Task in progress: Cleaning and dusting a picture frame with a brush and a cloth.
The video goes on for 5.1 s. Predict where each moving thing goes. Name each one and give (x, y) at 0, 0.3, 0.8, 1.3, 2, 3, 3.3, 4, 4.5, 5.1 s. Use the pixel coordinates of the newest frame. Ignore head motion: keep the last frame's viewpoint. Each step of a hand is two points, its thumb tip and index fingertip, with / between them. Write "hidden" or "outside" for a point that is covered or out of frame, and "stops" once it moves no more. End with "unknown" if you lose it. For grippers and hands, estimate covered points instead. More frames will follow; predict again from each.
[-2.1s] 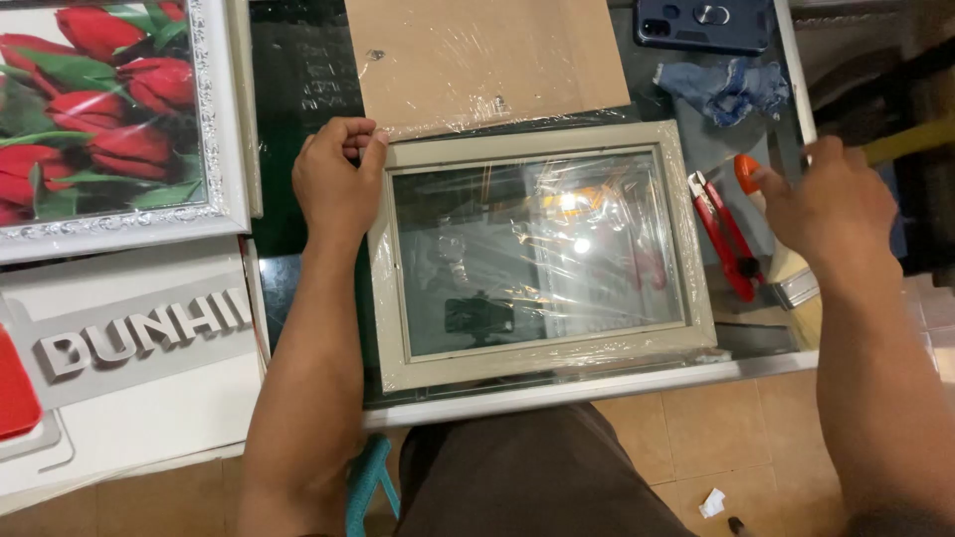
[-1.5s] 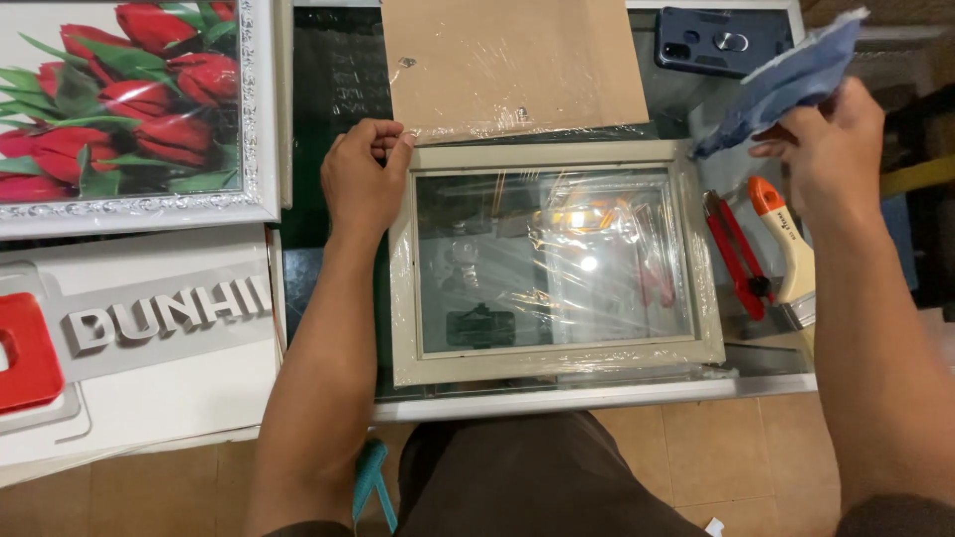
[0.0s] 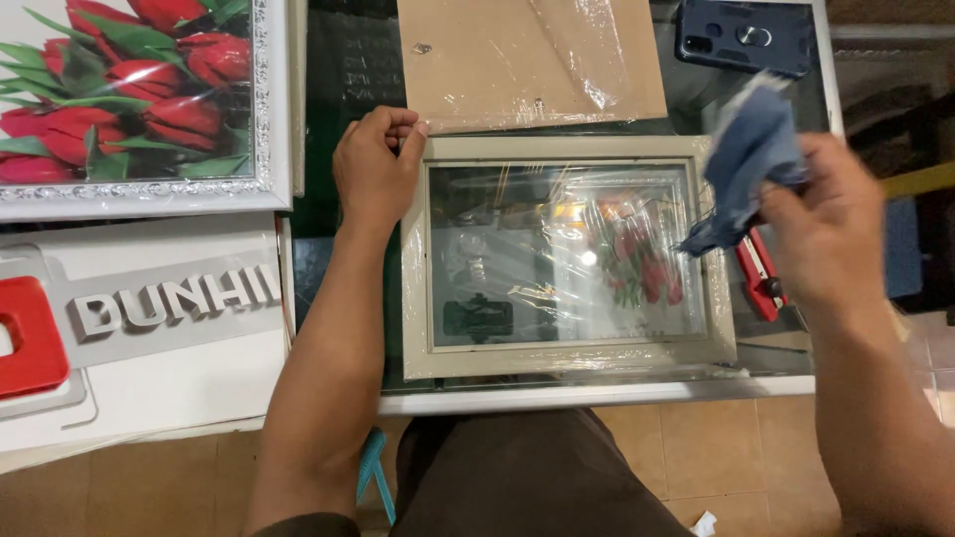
blue cloth: (749, 157) (644, 203) (549, 261) (487, 219) (463, 240) (654, 202) (450, 200) (533, 185) (663, 195) (535, 188)
left hand: (421, 126)/(414, 124) (425, 131)/(417, 126) (440, 130)/(426, 138) stops
right hand: (759, 194)/(764, 160) (657, 233)/(664, 191) (573, 293)/(545, 266) (503, 258)/(483, 222) (476, 277)/(454, 241) (647, 237)/(661, 201) (444, 245)/(445, 198) (539, 185)/(537, 208) (658, 234)/(670, 194) (539, 190)/(541, 198)

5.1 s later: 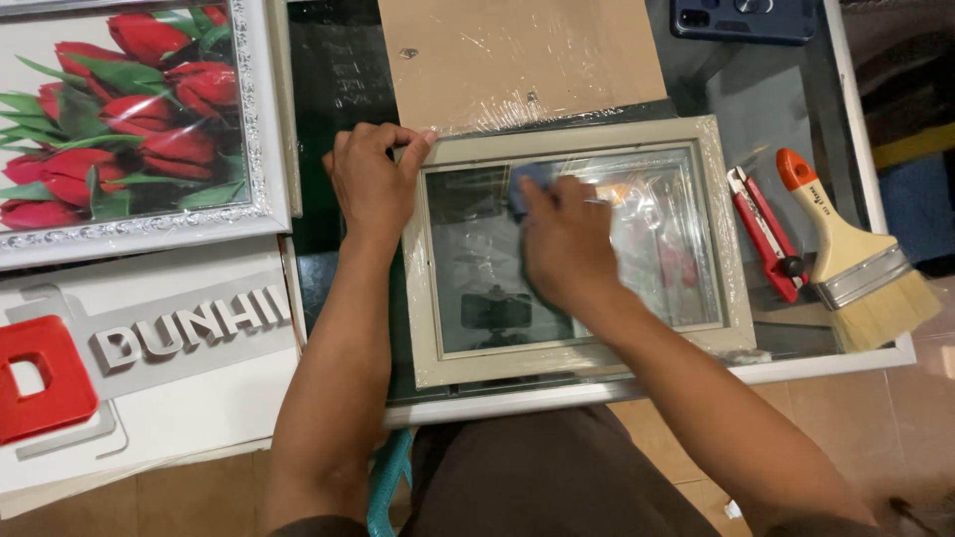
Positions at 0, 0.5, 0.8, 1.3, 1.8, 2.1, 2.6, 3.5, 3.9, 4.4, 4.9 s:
blue cloth: (528, 185) (527, 181) (515, 205) (509, 190) (669, 183) (475, 219) (686, 201) (627, 177) (540, 184) (506, 185) (673, 171)
right hand: (532, 187)/(536, 194) (518, 227)/(525, 184) (523, 244)/(512, 205) (504, 235)/(507, 188) (665, 221)/(676, 183) (478, 263)/(475, 222) (673, 239)/(690, 198) (621, 220)/(631, 185) (550, 177)/(551, 203) (502, 226)/(502, 183) (665, 210)/(678, 175)

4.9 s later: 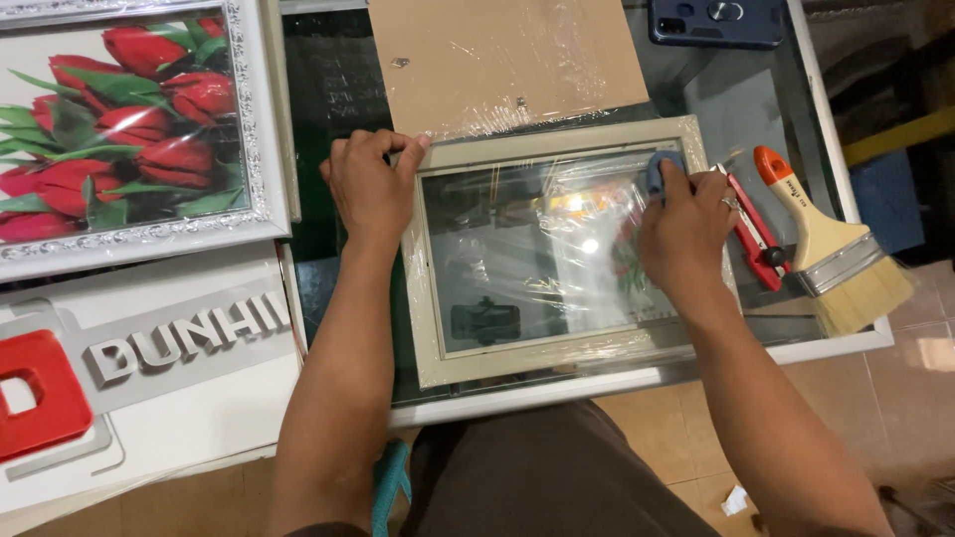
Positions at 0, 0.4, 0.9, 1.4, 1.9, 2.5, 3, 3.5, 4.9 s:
blue cloth: (661, 169) (431, 215) (613, 189) (573, 206) (440, 234) (614, 197) (619, 195) (439, 216) (439, 216)
right hand: (655, 207)/(666, 172) (441, 259)/(433, 217) (610, 228)/(618, 188) (577, 244)/(578, 202) (434, 272)/(440, 236) (626, 189)/(622, 223) (617, 237)/(628, 194) (448, 258)/(440, 217) (446, 255)/(438, 216)

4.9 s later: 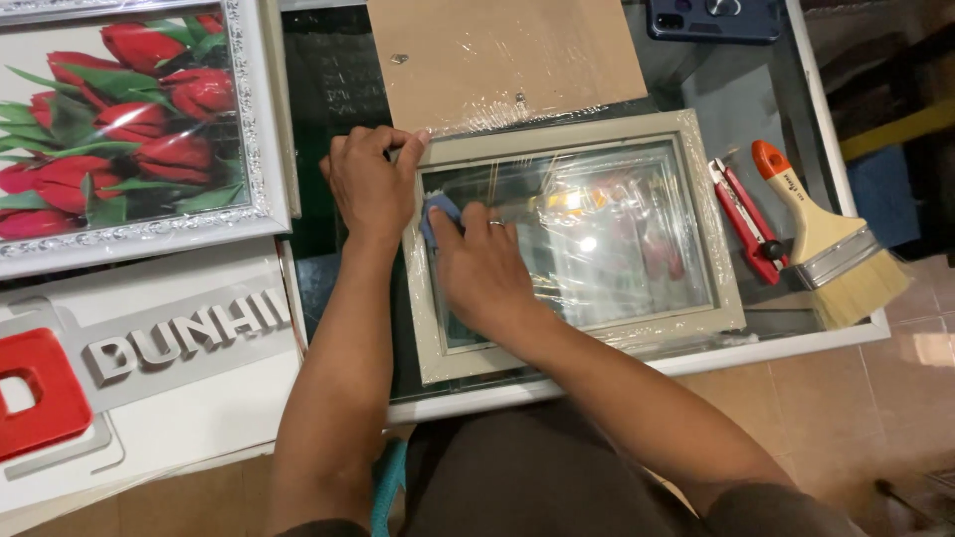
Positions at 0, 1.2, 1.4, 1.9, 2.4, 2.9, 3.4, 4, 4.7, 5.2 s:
blue cloth: (437, 213) (658, 183) (471, 209) (666, 167) (528, 168) (484, 181) (659, 162) (653, 164) (615, 164) (465, 295)
right hand: (444, 252)/(436, 213) (646, 219)/(663, 183) (476, 250)/(469, 210) (659, 198)/(673, 166) (535, 205)/(534, 167) (479, 221)/(485, 181) (648, 194)/(667, 158) (651, 195)/(663, 160) (613, 197)/(619, 164) (483, 330)/(455, 299)

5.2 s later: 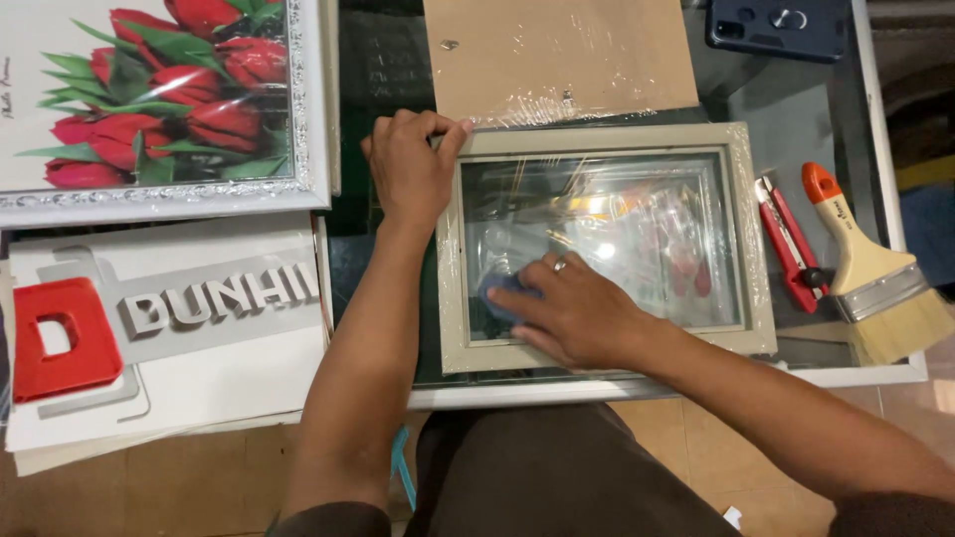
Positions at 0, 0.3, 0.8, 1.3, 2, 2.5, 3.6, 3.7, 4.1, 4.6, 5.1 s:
blue cloth: (501, 292) (482, 189) (480, 265) (491, 326) (491, 278) (521, 314) (591, 249) (602, 300) (614, 182) (639, 177) (696, 250)
left hand: (467, 128)/(454, 139) (467, 127)/(455, 135) (465, 129)/(454, 138) (466, 128)/(453, 140) (466, 129)/(454, 142) (468, 130)/(456, 142) (581, 140)/(582, 138) (579, 149)/(581, 142) (580, 146)/(586, 138) (583, 148)/(588, 139) (593, 138)/(601, 132)
right hand: (516, 329)/(491, 295) (506, 213)/(481, 188) (500, 282)/(473, 264) (512, 341)/(484, 327) (506, 293)/(479, 278) (545, 334)/(513, 319) (608, 273)/(586, 246) (624, 325)/(596, 304) (625, 207)/(610, 187) (649, 197)/(634, 179) (691, 272)/(705, 239)

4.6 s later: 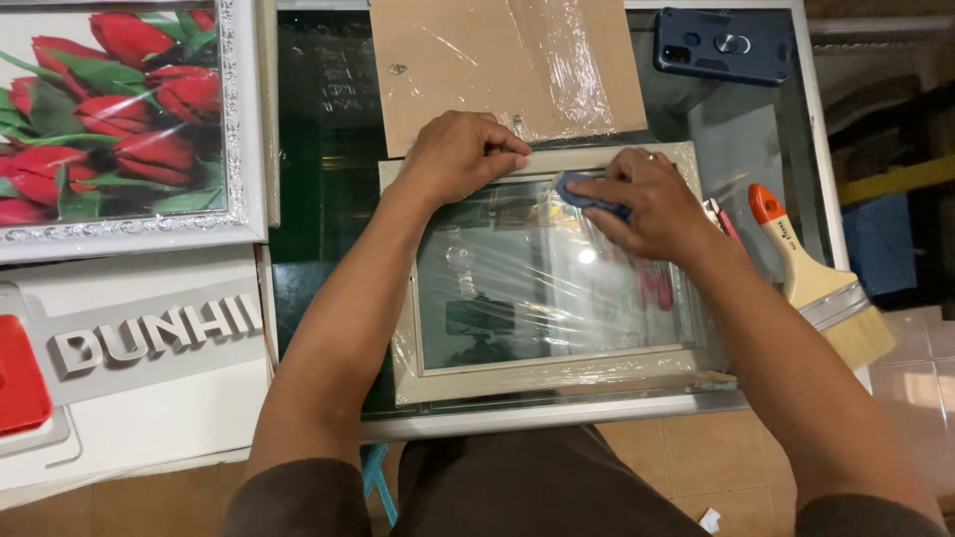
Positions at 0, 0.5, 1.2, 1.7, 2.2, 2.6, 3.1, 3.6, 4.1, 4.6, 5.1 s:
blue cloth: (579, 189) (639, 260) (636, 266) (646, 254) (646, 195) (435, 206) (540, 243) (423, 229) (517, 202) (532, 310) (480, 328)
left hand: (520, 163)/(525, 154) (532, 152)/(541, 146) (616, 149)/(632, 136) (619, 149)/(633, 140) (391, 152)/(383, 136) (382, 171)/(376, 161) (384, 172)/(378, 162) (392, 169)/(376, 160) (387, 168)/(379, 162) (390, 170)/(379, 161) (384, 165)/(375, 158)
right hand: (589, 209)/(574, 192) (635, 282)/(647, 249) (629, 252)/(668, 243) (637, 254)/(664, 224) (635, 219)/(664, 188) (444, 235)/(437, 196) (560, 266)/(538, 234) (433, 269)/(424, 220) (518, 236)/(528, 194) (565, 317)/(521, 329) (524, 329)/(473, 348)

